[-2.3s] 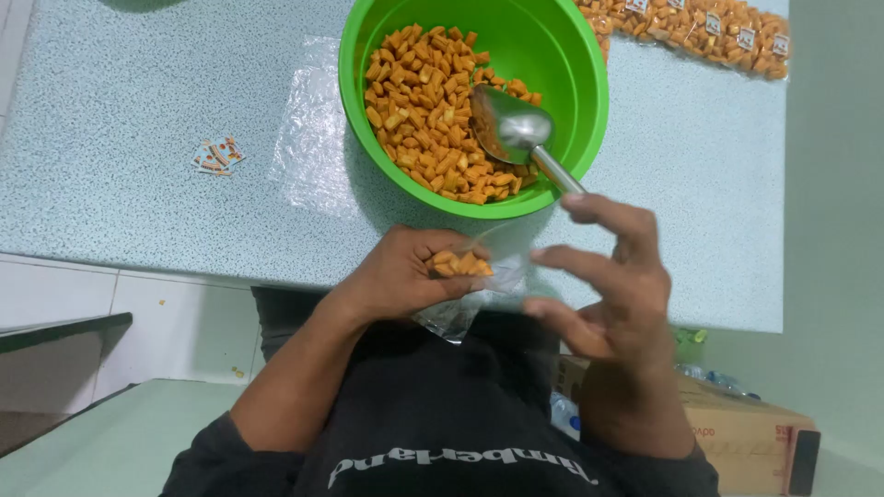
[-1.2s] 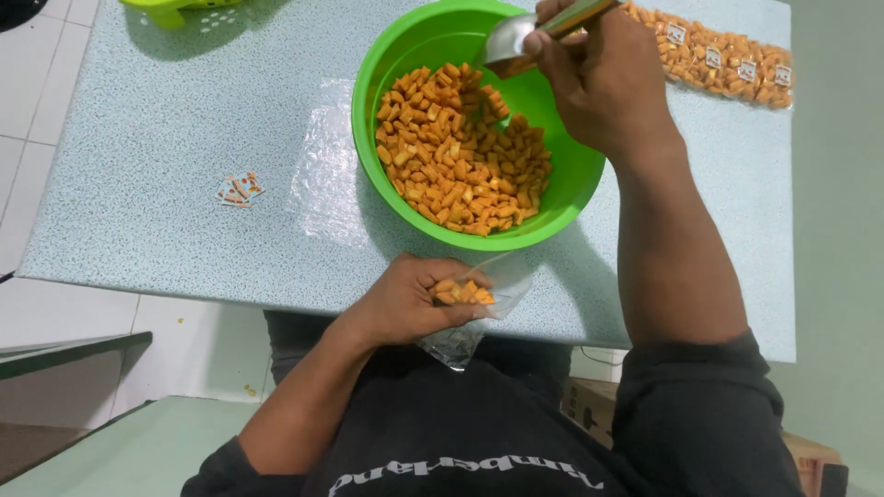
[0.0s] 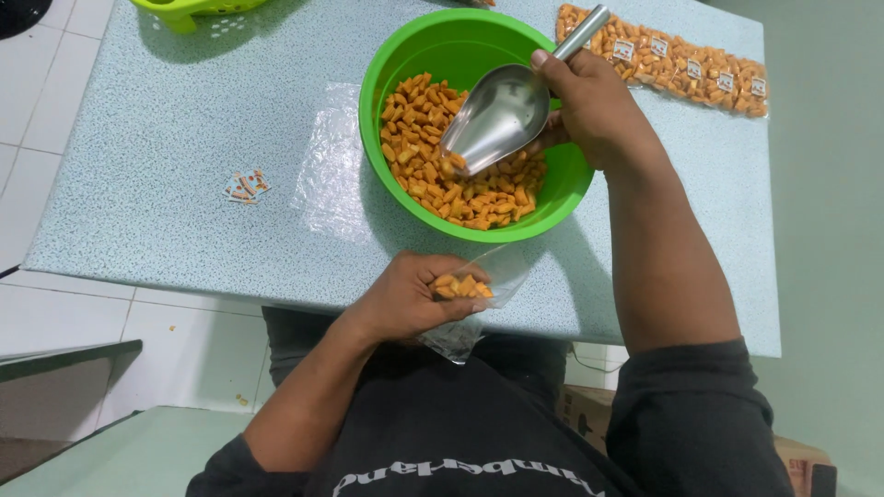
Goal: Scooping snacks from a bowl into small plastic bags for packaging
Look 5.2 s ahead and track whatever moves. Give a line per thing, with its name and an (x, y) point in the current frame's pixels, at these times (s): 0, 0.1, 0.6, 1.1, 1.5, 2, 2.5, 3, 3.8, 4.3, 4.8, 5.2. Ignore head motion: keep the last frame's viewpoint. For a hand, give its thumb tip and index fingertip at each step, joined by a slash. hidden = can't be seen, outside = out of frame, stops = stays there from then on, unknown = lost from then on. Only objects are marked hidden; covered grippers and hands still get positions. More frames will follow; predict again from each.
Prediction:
metal scoop: (506, 110) (504, 112) (491, 120) (474, 126) (489, 125) (565, 166) (492, 129) (490, 136) (498, 126) (568, 154) (513, 129) (494, 139)
right hand: (535, 54)/(536, 77) (531, 55)/(530, 77) (508, 67)/(510, 91) (491, 72)/(490, 98) (502, 68)/(507, 96) (606, 93)/(595, 104) (522, 71)/(529, 87) (511, 79)/(514, 100) (521, 70)/(525, 97) (616, 77)/(600, 90) (550, 68)/(554, 87) (520, 82)/(525, 96)

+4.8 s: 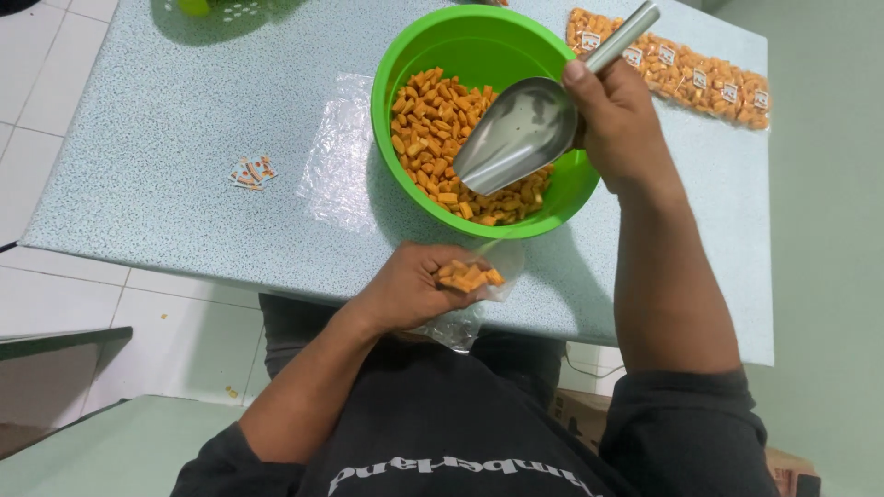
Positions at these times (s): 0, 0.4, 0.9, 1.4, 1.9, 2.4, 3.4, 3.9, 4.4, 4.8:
metal scoop: (529, 126) (509, 136) (511, 132) (586, 144) (580, 132) (495, 134) (481, 131) (471, 119) (535, 126) (577, 167)
right hand: (569, 67)/(570, 86) (537, 81)/(541, 94) (537, 77)/(543, 99) (640, 67)/(619, 83) (644, 65)/(623, 78) (522, 81)/(524, 92) (509, 75)/(508, 91) (500, 59)/(499, 72) (569, 56)/(563, 82) (637, 101)/(619, 100)

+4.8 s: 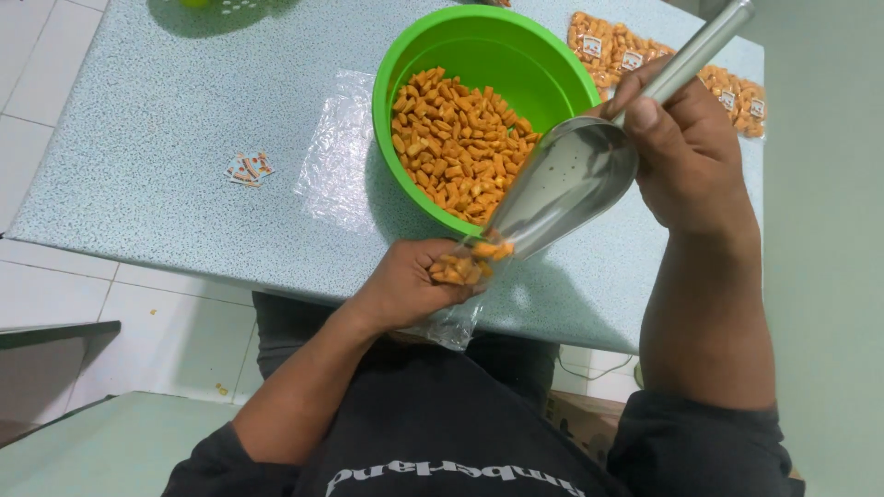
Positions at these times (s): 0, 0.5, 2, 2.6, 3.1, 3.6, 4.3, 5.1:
metal scoop: (576, 170) (539, 137) (539, 129) (573, 134) (502, 143) (495, 138) (489, 136) (512, 126)
right hand: (638, 106)/(619, 104) (580, 84)/(576, 96) (570, 67)/(577, 94) (631, 66)/(617, 83) (530, 84)/(534, 98) (516, 80)/(517, 95) (515, 78)/(511, 98) (544, 68)/(545, 85)

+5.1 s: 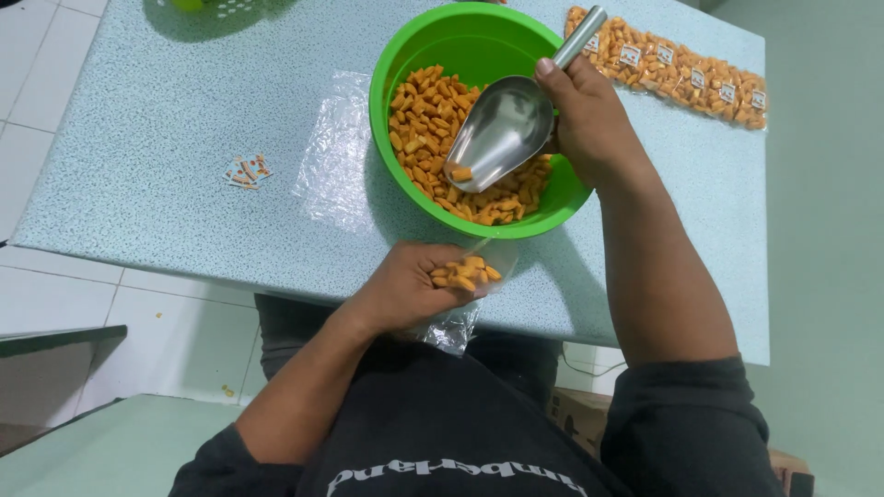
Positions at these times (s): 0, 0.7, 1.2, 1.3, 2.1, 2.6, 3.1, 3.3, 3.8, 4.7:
metal scoop: (510, 123) (497, 138) (502, 144) (499, 147) (556, 153) (491, 94) (481, 91) (481, 97) (470, 100) (490, 138)
right hand: (541, 63)/(542, 81) (514, 76)/(518, 89) (523, 81)/(522, 97) (515, 85)/(517, 100) (605, 88)/(585, 81) (534, 41)/(533, 54) (521, 38)/(521, 49) (524, 45)/(527, 63) (511, 47)/(518, 66) (520, 83)/(521, 94)

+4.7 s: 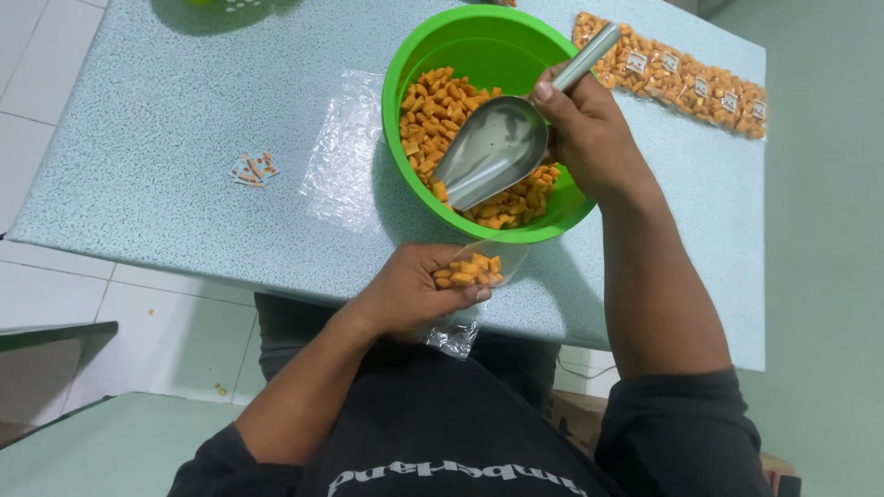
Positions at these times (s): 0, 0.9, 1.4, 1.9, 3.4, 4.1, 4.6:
metal scoop: (503, 142) (511, 124) (505, 133) (501, 140) (496, 135) (494, 142) (551, 133)
right hand: (536, 89)/(535, 100) (554, 72)/(549, 79) (538, 80)/(537, 82) (533, 87)/(529, 84) (525, 80)/(524, 86) (518, 88)/(519, 93) (584, 70)/(577, 90)

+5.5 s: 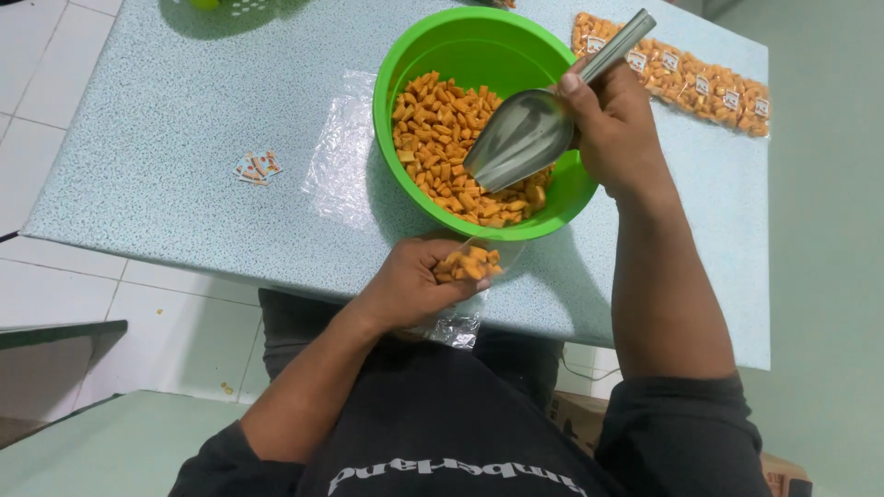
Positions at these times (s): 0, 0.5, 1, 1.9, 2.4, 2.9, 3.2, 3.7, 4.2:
metal scoop: (530, 131) (524, 144) (529, 137) (523, 150) (508, 147) (506, 142) (496, 141) (499, 151) (560, 146)
right hand: (563, 80)/(563, 84) (552, 85)/(552, 91) (556, 77)/(560, 88) (544, 89)/(551, 99) (530, 87)/(532, 91) (527, 81)/(529, 85) (517, 81)/(520, 86) (514, 92)/(518, 97) (602, 78)/(587, 74)

